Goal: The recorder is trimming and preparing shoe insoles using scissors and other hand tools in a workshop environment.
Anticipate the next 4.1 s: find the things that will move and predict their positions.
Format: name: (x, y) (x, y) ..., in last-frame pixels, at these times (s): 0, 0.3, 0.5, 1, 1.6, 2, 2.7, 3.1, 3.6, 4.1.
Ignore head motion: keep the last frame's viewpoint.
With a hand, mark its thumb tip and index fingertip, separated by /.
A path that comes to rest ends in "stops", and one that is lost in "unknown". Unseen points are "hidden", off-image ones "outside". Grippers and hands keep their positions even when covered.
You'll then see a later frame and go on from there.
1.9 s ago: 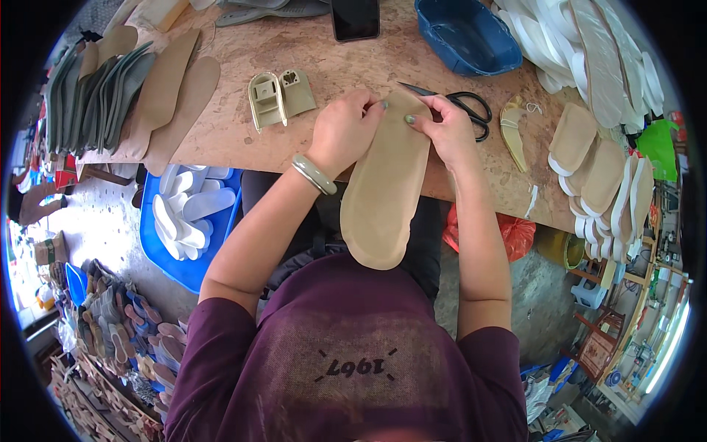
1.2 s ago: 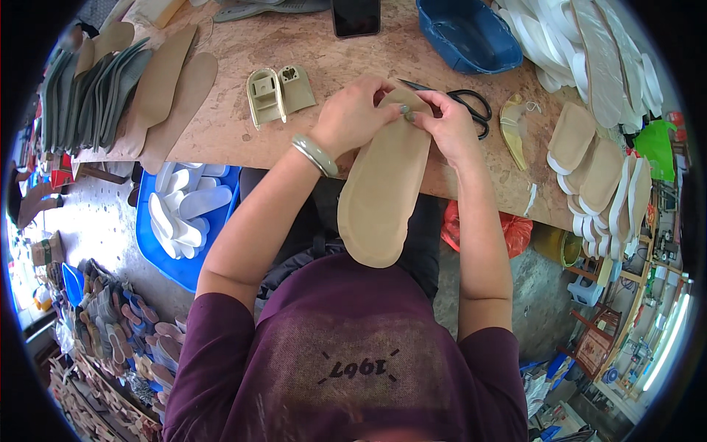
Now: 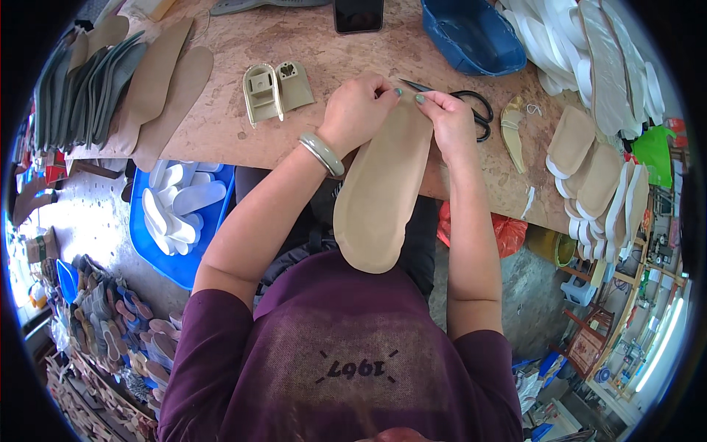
tan-covered white insole: (384, 182) (384, 175) (390, 179) (374, 150) (378, 171) (380, 167) (370, 139) (367, 138) (368, 136) (382, 136)
black scissors: (462, 104) (462, 104) (448, 102) (501, 133) (413, 138) (495, 126) (474, 139) (410, 151) (392, 166) (346, 118)
left hand: (395, 94)/(383, 96) (385, 91)/(382, 93) (376, 85)/(374, 71) (393, 196)/(404, 152) (412, 193)/(417, 156) (409, 190)/(418, 156) (411, 196)/(429, 167) (409, 197)/(428, 170) (412, 199)/(428, 175) (413, 206)/(430, 185)
right hand: (417, 97)/(411, 100) (429, 93)/(424, 89) (465, 112)/(464, 92) (497, 154)/(505, 110) (429, 133)/(420, 121) (490, 107)/(506, 94) (468, 128)/(475, 117) (443, 157)/(421, 143) (431, 153)/(412, 140) (384, 127)/(374, 113)

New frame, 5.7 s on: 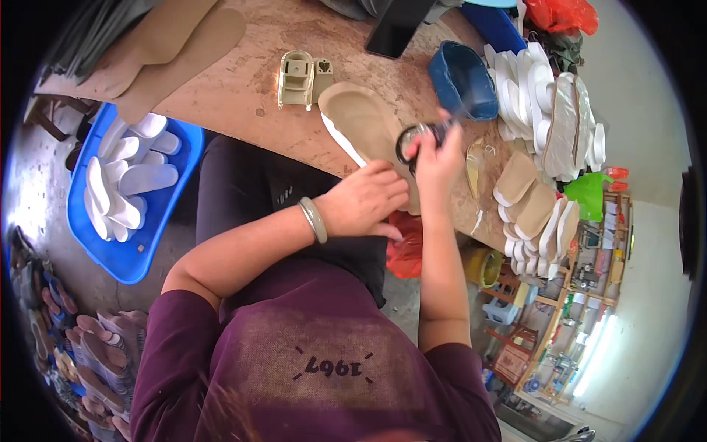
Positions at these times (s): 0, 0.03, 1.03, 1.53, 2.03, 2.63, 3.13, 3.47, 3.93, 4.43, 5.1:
tan-covered white insole: (373, 141) (375, 142) (379, 166) (406, 192) (397, 196) (432, 142) (444, 137) (483, 198) (530, 213) (535, 198) (535, 198)
black scissors: (431, 135) (421, 123) (442, 157) stops
left hand: (395, 236)/(397, 203) (394, 235)/(396, 201) (364, 118)/(354, 121) (397, 117)/(392, 130) (401, 108)/(404, 130) (405, 142)/(398, 135) (390, 168)/(382, 165) (407, 221)/(413, 188) (401, 227)/(414, 191) (240, 123)/(229, 90) (318, 103)/(300, 49)
right hand: (424, 130)/(431, 115) (417, 122)/(422, 106) (406, 156)/(403, 137) (418, 173)/(421, 150) (413, 174)/(414, 150) (399, 190)/(403, 165) (395, 201)/(409, 168) (403, 230)/(419, 213) (503, 225)/(502, 219) (506, 222)/(510, 220) (372, 125)/(373, 110)

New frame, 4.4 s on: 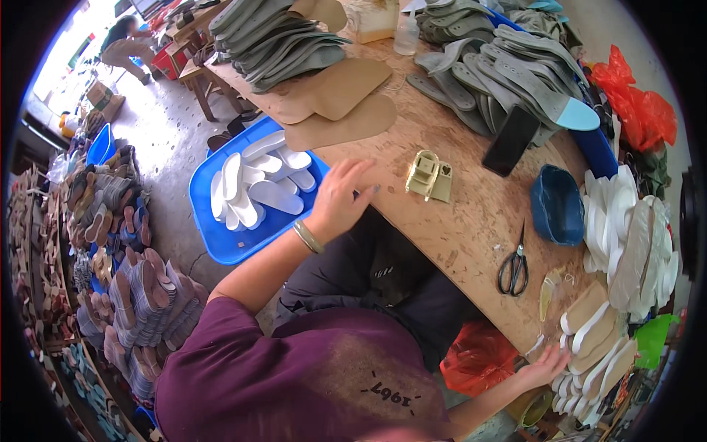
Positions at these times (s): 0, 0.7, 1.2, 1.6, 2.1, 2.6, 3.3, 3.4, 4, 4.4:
black scissors: (515, 264) (515, 264) (514, 260) (512, 258) (515, 255) (518, 257) (507, 258) (505, 247) (525, 256) (522, 270)
gold-trimmed hollow shoe heel: (422, 175) (426, 172) (406, 174) (448, 248) (452, 250) (455, 250) (455, 253) (454, 252) (443, 241) (427, 221)
left hand: (372, 189)/(372, 161) (433, 196)/(429, 148) (387, 172)/(400, 156) (436, 245)/(444, 216) (445, 269)/(456, 229) (448, 270)/(458, 228) (444, 269)/(455, 232) (447, 268)/(457, 231) (443, 224)/(459, 241) (411, 204)/(444, 221)
right hand: (563, 350)/(569, 350) (469, 226)/(473, 213) (509, 270)/(528, 265) (502, 268)/(520, 251) (515, 257)/(529, 239) (515, 258)/(532, 240) (499, 258)/(516, 243) (499, 248)/(517, 232) (521, 266)/(538, 251) (515, 276)/(529, 264)

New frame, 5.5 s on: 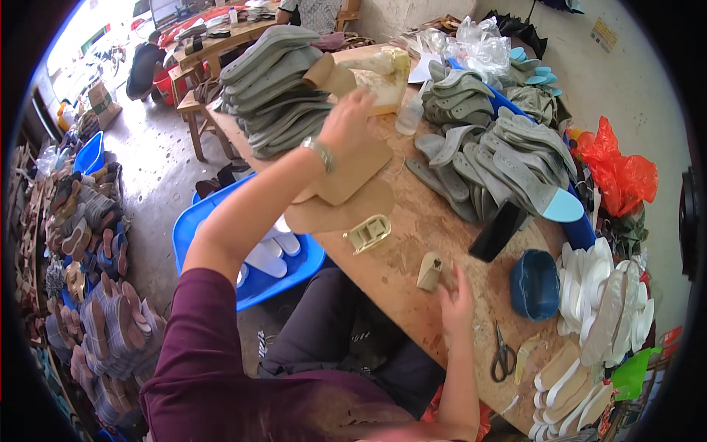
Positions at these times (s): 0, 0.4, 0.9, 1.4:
beige plastic shoe heel: (430, 272) (430, 272) (427, 271) (446, 292)
translucent glue jug: (379, 82) (385, 84) (386, 68) (394, 25)
left hand: (373, 120)/(373, 98) (376, 76)/(369, 56) (374, 65)/(359, 51) (380, 27)/(357, 16)
right hand: (438, 288)/(453, 268) (436, 324)/(456, 304) (406, 295)/(420, 272) (432, 311)/(440, 289)

